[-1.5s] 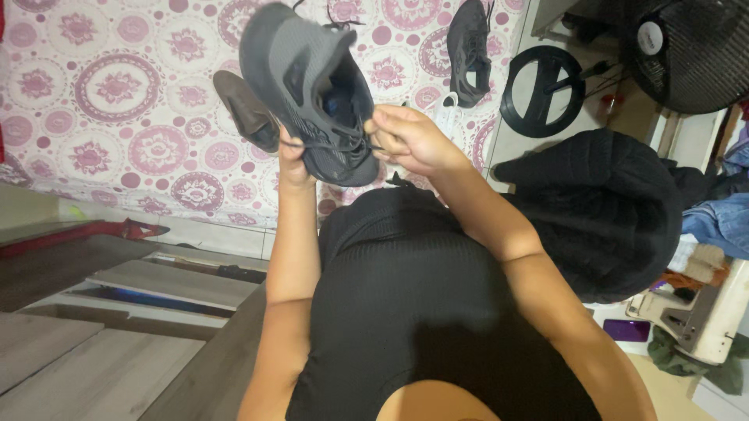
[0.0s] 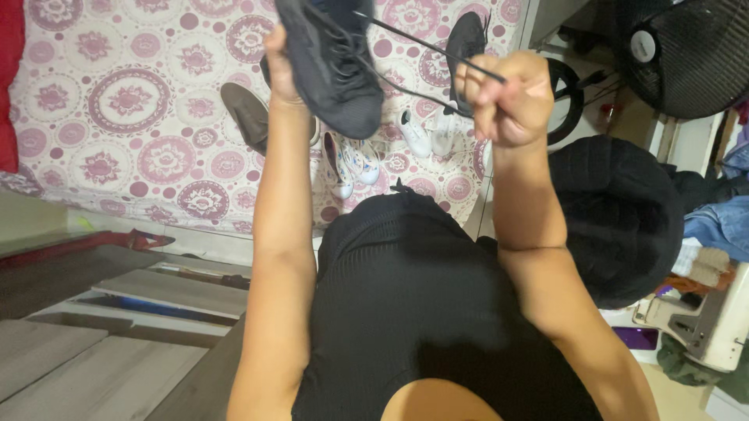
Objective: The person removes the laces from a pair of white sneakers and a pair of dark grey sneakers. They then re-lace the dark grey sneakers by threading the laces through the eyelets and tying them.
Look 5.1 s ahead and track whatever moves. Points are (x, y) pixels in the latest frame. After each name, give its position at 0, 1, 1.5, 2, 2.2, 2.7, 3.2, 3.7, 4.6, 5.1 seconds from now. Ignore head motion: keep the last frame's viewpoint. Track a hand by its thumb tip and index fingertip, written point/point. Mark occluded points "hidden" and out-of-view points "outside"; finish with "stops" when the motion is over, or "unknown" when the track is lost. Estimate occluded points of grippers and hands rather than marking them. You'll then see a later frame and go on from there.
dark grey sneaker: (332, 61) (317, 47) (385, 60) (394, 53) (397, 58) (423, 54) (446, 47) (454, 49) (459, 49) (438, 66)
black shoelace: (415, 64) (370, 40) (396, 59) (404, 57) (403, 49) (414, 91) (424, 76) (432, 65) (394, 54) (411, 97)
left hand: (272, 23)/(311, 2) (240, 3)/outside outside (384, 23)/(386, 2) (398, 34)/(387, 27) (400, 64)/(394, 52) (420, 120)/(390, 100) (416, 150)/(375, 132) (353, 126)/(334, 125) (398, 57)/(397, 42)
right hand: (499, 85)/(476, 100) outside/(505, 0) (418, 16)/(385, 2) outside (457, 14)/outside (450, 28)/outside (471, 36)/outside (497, 4)/outside (509, 15)/outside (474, 43)/(419, 1)

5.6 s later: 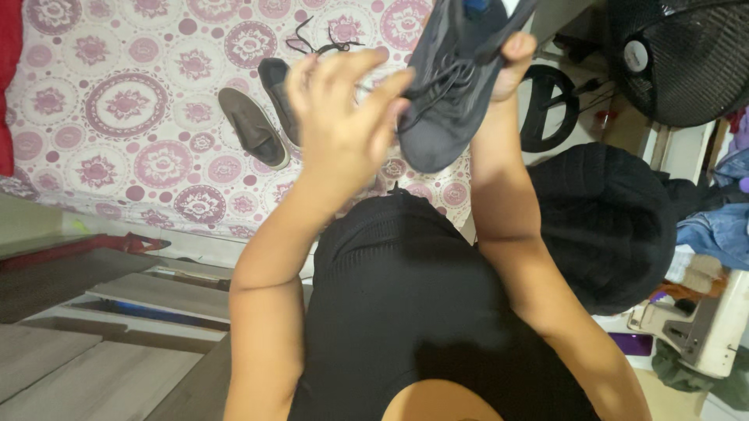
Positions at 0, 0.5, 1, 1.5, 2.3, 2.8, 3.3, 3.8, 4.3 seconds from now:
dark grey sneaker: (459, 76) (439, 78) (443, 73) (430, 84) (412, 92) (404, 92) (415, 78) (421, 69) (446, 55)
black shoelace: (435, 88) (425, 114) (435, 96) (431, 117) (417, 117) (408, 123) (396, 125) (395, 108) (385, 68)
left hand: (396, 103)/(406, 73) (423, 110)/(418, 96) (405, 190)/(398, 189) (422, 107)/(426, 79) (398, 115)/(409, 98) (398, 121)/(399, 104) (402, 131)/(389, 115) (400, 128)/(379, 116) (354, 106)/(318, 122)
right hand: (512, 39)/(468, 6) (474, 58)/(424, 18) (488, 36)/(434, 2) (468, 52)/(399, 17) (450, 55)/(379, 45) (434, 67)/(382, 53) (438, 80)/(403, 38) (442, 61)/(415, 16) (475, 31)/(442, 2)

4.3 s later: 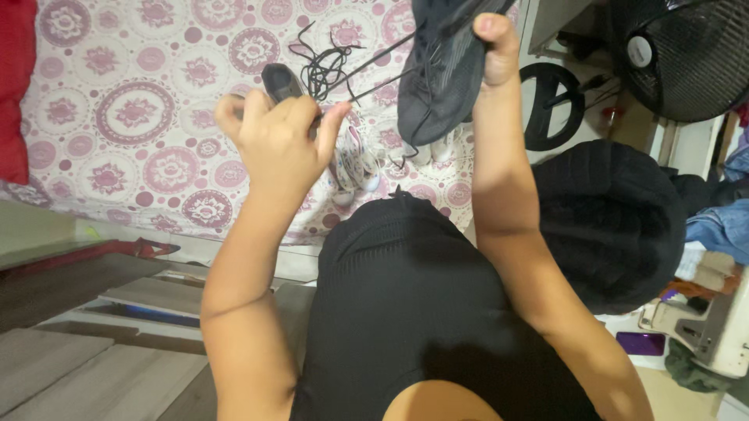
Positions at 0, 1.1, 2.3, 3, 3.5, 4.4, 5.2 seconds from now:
dark grey sneaker: (445, 58) (481, 68) (347, 72) (304, 73) (318, 75) (315, 58) (314, 62)
black shoelace: (384, 72) (440, 88) (366, 112) (384, 99) (366, 94) (339, 73) (343, 87)
left hand: (354, 111)/(320, 128) (358, 183)/(344, 117) (312, 50)/(348, 40) (250, 48)/(290, 32) (280, 59)/(317, 47) (250, 34)/(294, 5) (246, 17)/outside
right hand: (473, 34)/(440, 6) outside (382, 110)/(402, 95) (450, 46)/(447, 37) (354, 108)/(353, 89) (369, 57)/(355, 49) (357, 85)/(357, 80)

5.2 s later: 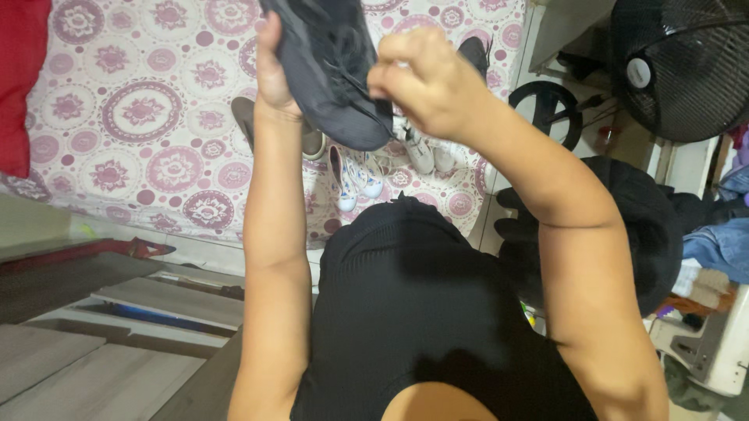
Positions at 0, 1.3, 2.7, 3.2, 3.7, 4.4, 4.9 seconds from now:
dark grey sneaker: (331, 64) (295, 63) (322, 74) (299, 67) (325, 67) (338, 64) (332, 66)
black shoelace: (363, 89) (363, 78) (344, 113) (358, 95) (336, 94) (357, 93) (362, 95)
left hand: (268, 18)/(315, 0) (246, 44)/(276, 26) (277, 64)/(309, 48) (252, 50)/(284, 28) (282, 48)/(305, 16) (287, 34)/(327, 20) (290, 50)/(314, 12)
right hand: (375, 87)/(377, 82) (395, 122)/(428, 107) (358, 125)/(372, 118) (499, 45)/outside (336, 92)/(345, 83) (364, 90)/(371, 84) (369, 104)/(383, 91)

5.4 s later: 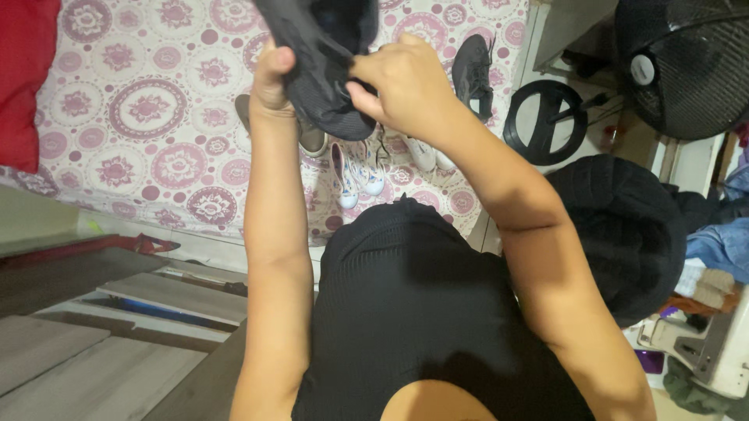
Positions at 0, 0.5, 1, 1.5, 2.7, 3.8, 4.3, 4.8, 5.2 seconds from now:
dark grey sneaker: (322, 58) (285, 58) (310, 59) (342, 66) (311, 66) (288, 64) (330, 49) stops
black shoelace: (345, 89) (324, 78) (330, 85) (361, 83) (379, 86) (382, 114) (358, 60) (369, 67) (355, 72)
left hand: (284, 55)/(309, 8) (245, 44)/(277, 9) (270, 48)/(296, 4) (304, 39)/(327, 11) (259, 24)/(289, 10) (239, 48)/(253, 12) (281, 11)/(289, 1) unknown
right hand: (352, 87)/(354, 70) (435, 115)/(455, 119) (331, 99)/(338, 78) (355, 95)/(384, 108) (439, 167)/(441, 168) (450, 158)/(458, 162) (404, 78)/(419, 48) (389, 130)/(387, 121) (365, 69)/(365, 46)

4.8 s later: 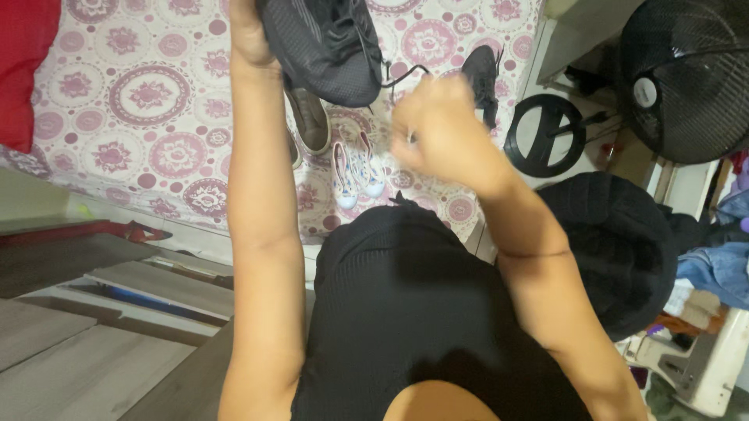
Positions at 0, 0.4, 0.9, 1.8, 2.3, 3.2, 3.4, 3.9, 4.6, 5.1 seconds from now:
dark grey sneaker: (346, 52) (348, 54) (355, 58) (353, 60) (356, 59) (331, 50) (299, 36) (310, 47) (257, 37) (359, 53)
black shoelace: (384, 72) (371, 77) (374, 82) (372, 96) (384, 85) (393, 71) (387, 79) (387, 122) (316, 62) (370, 87)
right hand: (399, 137)/(398, 128) (381, 74)/(382, 52) (372, 95)/(390, 69) (381, 94)/(379, 83) (387, 104)/(400, 101) (397, 127)/(432, 127) (413, 138)/(449, 138) (438, 254)/(444, 238) (437, 176)/(441, 143) (373, 97)/(379, 82)

